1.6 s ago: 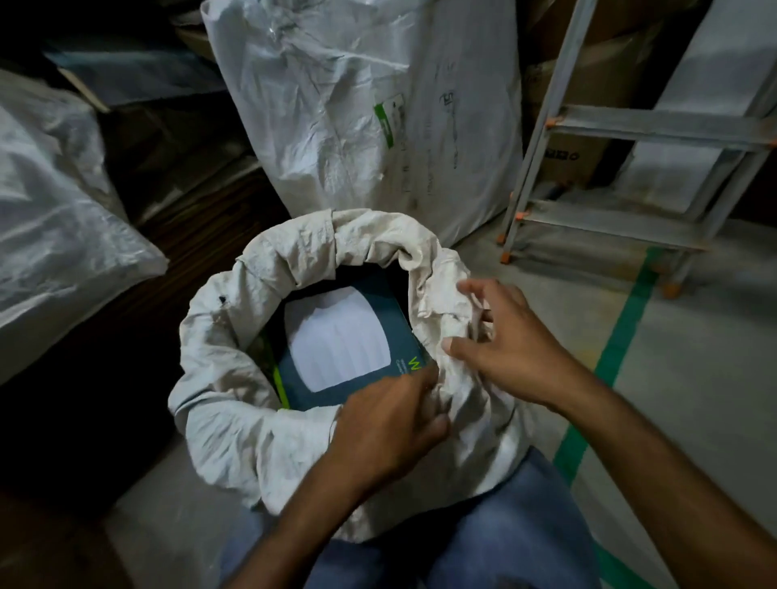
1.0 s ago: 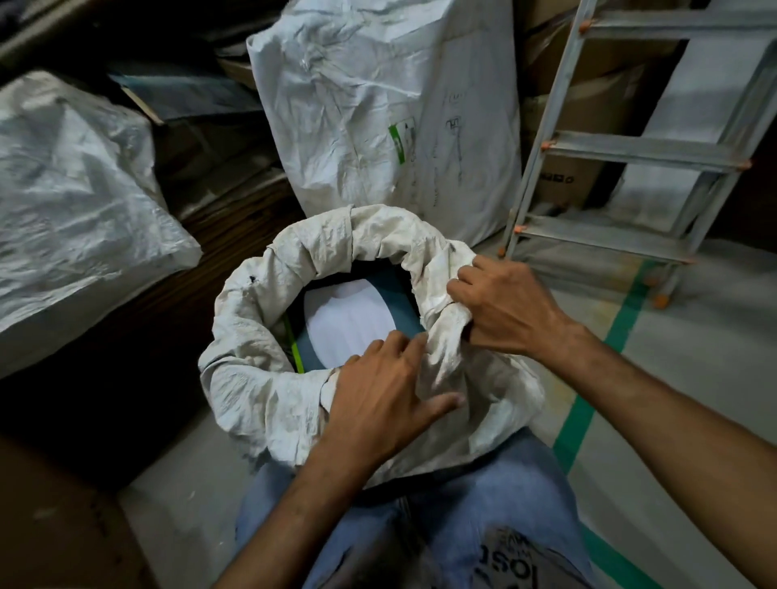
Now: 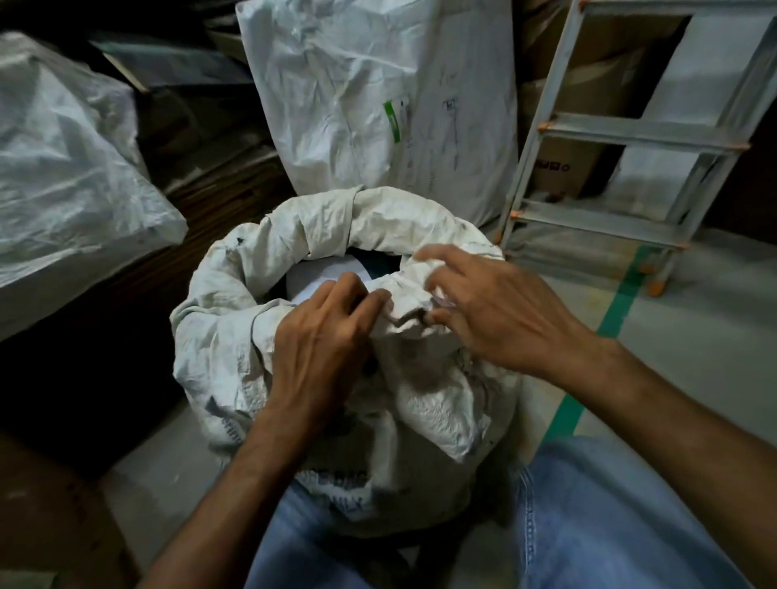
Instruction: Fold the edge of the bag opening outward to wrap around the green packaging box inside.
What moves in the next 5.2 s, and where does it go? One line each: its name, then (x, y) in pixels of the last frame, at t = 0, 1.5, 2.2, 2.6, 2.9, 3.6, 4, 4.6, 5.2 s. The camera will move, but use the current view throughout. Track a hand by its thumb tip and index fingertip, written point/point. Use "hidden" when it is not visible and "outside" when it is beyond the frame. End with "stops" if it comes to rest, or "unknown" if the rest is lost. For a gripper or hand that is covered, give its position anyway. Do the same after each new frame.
white cloth sack: (358, 358) (347, 365) (348, 370) (357, 367) (355, 381) (360, 380) (355, 375) (355, 369) (344, 352)
left hand: (354, 325)/(369, 294) (406, 407)/(379, 378) (385, 398)/(364, 363) (335, 397)/(333, 358) (314, 395)/(327, 392) (297, 429)/(317, 374) (277, 433)/(295, 383) (227, 365)/(210, 348) (213, 367)/(230, 350)
right hand: (428, 317)/(424, 276) (458, 362)/(442, 347) (447, 355)/(445, 351) (450, 343)/(450, 339) (410, 403)/(416, 357) (425, 405)/(397, 395) (349, 438)/(344, 390) (371, 459)/(356, 459) (276, 321)/(205, 304)

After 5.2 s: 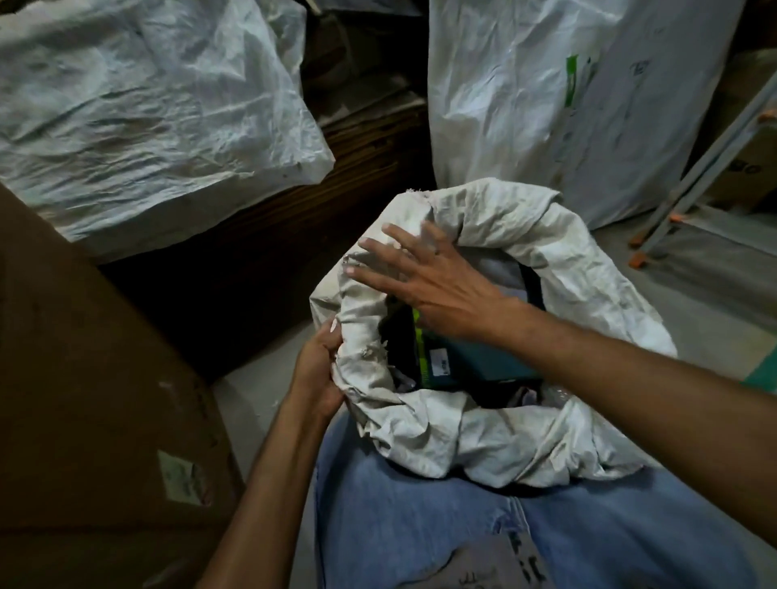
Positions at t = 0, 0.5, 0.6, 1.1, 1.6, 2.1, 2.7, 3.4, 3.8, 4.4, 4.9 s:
white cloth sack: (488, 340) (483, 333) (485, 332) (485, 321) (491, 315) (482, 323) (481, 313) (506, 281) (496, 276) (497, 286) (513, 305)
left hand: (351, 321)/(365, 306) (390, 276)/(355, 232) (370, 268)/(354, 237) (387, 253)/(369, 231) (404, 215)/(401, 204) (456, 207)/(453, 193) (431, 169)/(418, 194) (454, 165)/(440, 176) (545, 199)/(547, 180) (564, 177)/(558, 161) (595, 344)/(593, 310)
right hand: (422, 290)/(362, 258) (359, 242)/(365, 239) (369, 226)/(375, 214) (425, 220)/(432, 217) (458, 238)/(471, 201) (487, 201)/(505, 190) (513, 170)/(516, 187) (543, 222)/(542, 179) (566, 201)/(576, 178) (625, 244)/(608, 224) (635, 279)/(580, 257)

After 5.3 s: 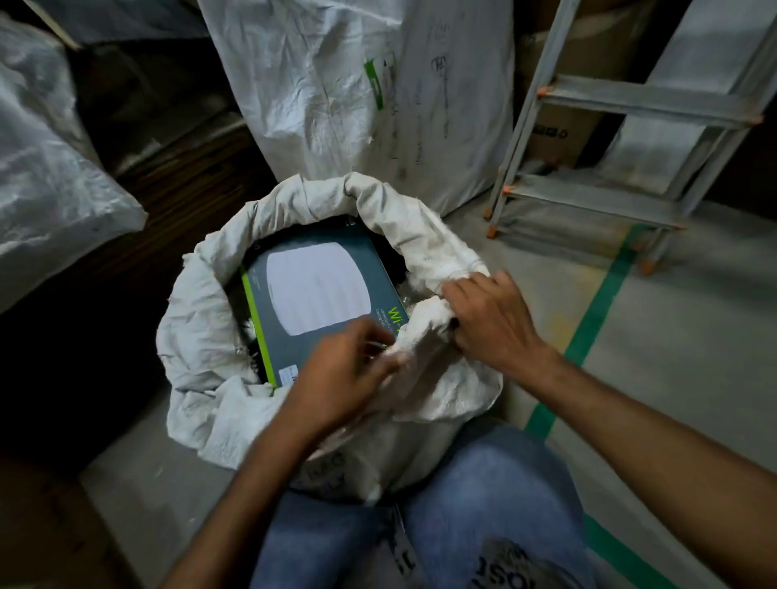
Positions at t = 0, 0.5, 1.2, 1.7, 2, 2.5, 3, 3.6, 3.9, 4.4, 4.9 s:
white cloth sack: (330, 340) (327, 352) (332, 353) (338, 356) (333, 365) (333, 361) (314, 362) (321, 360) (337, 343) (331, 348) (337, 345)
left hand: (408, 360)/(388, 335) (368, 428)/(378, 402) (331, 455)/(337, 410) (340, 458)/(347, 454) (330, 465)/(311, 460) (269, 429)/(240, 419) (197, 404)/(206, 357) (217, 356)/(182, 349) (178, 355)/(193, 347) (185, 341)/(137, 322) (176, 337)/(181, 338)
right hand: (474, 327)/(461, 312) (430, 342)/(414, 326) (442, 378)/(429, 375) (426, 418)/(405, 379) (409, 460)/(385, 430) (388, 483)/(380, 459) (349, 404)/(327, 402) (316, 508)/(322, 479) (264, 336)/(203, 300) (184, 294)/(170, 296) (217, 313)/(175, 287)

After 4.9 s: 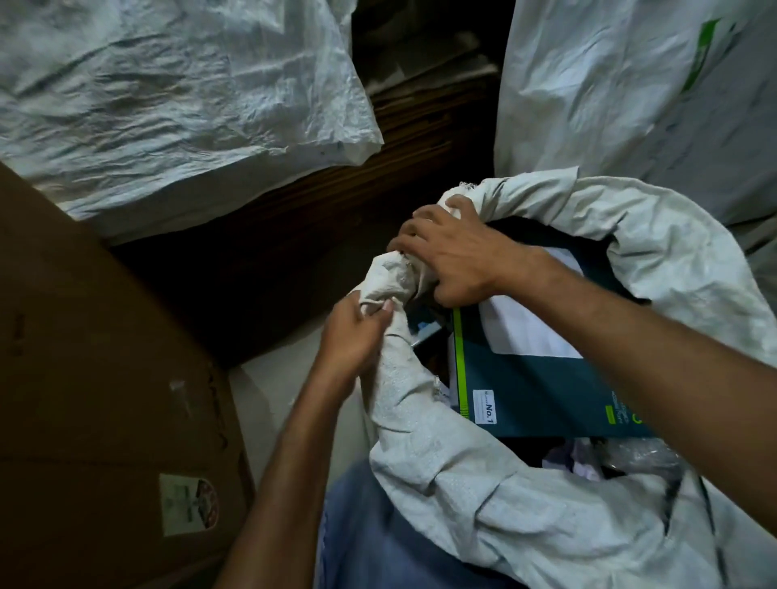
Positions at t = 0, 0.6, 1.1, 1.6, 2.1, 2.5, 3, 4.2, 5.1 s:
white cloth sack: (571, 389) (566, 348) (567, 334) (566, 323) (542, 333) (552, 337) (553, 315) (540, 324) (590, 400)
left hand: (387, 303)/(388, 304) (413, 260)/(377, 234) (405, 247)/(385, 255) (444, 199)/(427, 213) (526, 187)/(519, 159) (525, 147)/(502, 173) (608, 191)/(602, 166) (748, 245)/(745, 223) (673, 548)/(694, 482)
right hand: (430, 291)/(396, 245) (421, 246)/(410, 217) (483, 205)/(459, 180) (518, 213)/(516, 167) (541, 174)/(538, 168) (633, 215)/(635, 174) (663, 175)/(683, 165) (756, 359)/outside (761, 491)/(762, 474)

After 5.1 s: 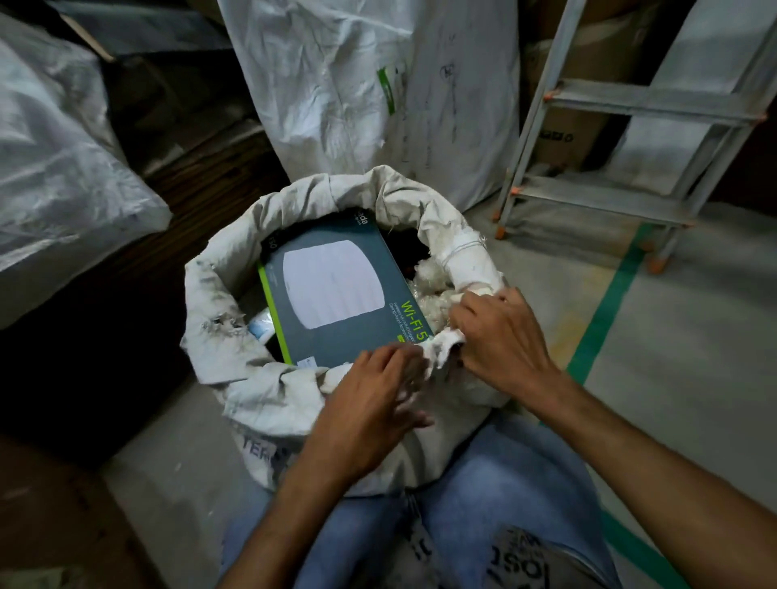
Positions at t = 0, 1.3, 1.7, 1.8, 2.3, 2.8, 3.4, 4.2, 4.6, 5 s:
left hand: (422, 405)/(417, 356) (278, 369)/(211, 384) (238, 375)/(239, 372) (224, 382)/(235, 370) (213, 384)/(240, 378) (260, 330)/(186, 318) (222, 322)/(199, 333) (230, 315)/(179, 307) (208, 305)/(209, 324) (240, 295)/(194, 280)
right hand: (473, 347)/(463, 335) (310, 423)/(345, 402) (328, 416)/(306, 403) (324, 421)/(306, 426) (255, 443)/(264, 388) (242, 447)/(265, 398) (269, 341)/(251, 318) (226, 281)/(205, 295) (245, 274)/(225, 249) (212, 275)/(228, 262)

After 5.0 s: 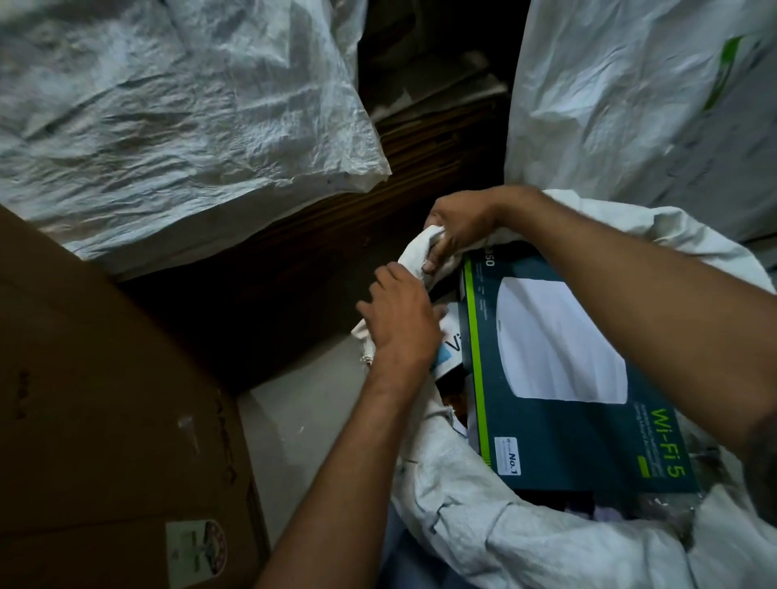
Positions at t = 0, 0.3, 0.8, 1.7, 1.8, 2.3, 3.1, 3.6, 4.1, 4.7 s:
white cloth sack: (580, 401) (590, 404) (581, 384) (579, 356) (579, 358) (562, 403) (616, 489) (617, 534) (647, 570) (609, 513)
left hand: (438, 305)/(394, 270) (424, 278)/(404, 286) (471, 225)/(447, 210) (487, 201)/(492, 194) (492, 197)/(504, 189) (674, 345)/(654, 346) outside/(663, 531) outside/(583, 568) (554, 520)/(478, 479) (494, 563)/(525, 481)
right hand: (423, 278)/(434, 258) (467, 239)/(470, 206) (477, 194)/(496, 186) (606, 204)/(635, 186) (650, 239)/(682, 205) (711, 288)/(764, 265) (750, 502)/outside (691, 533)/(771, 527) outside outside/(592, 556)

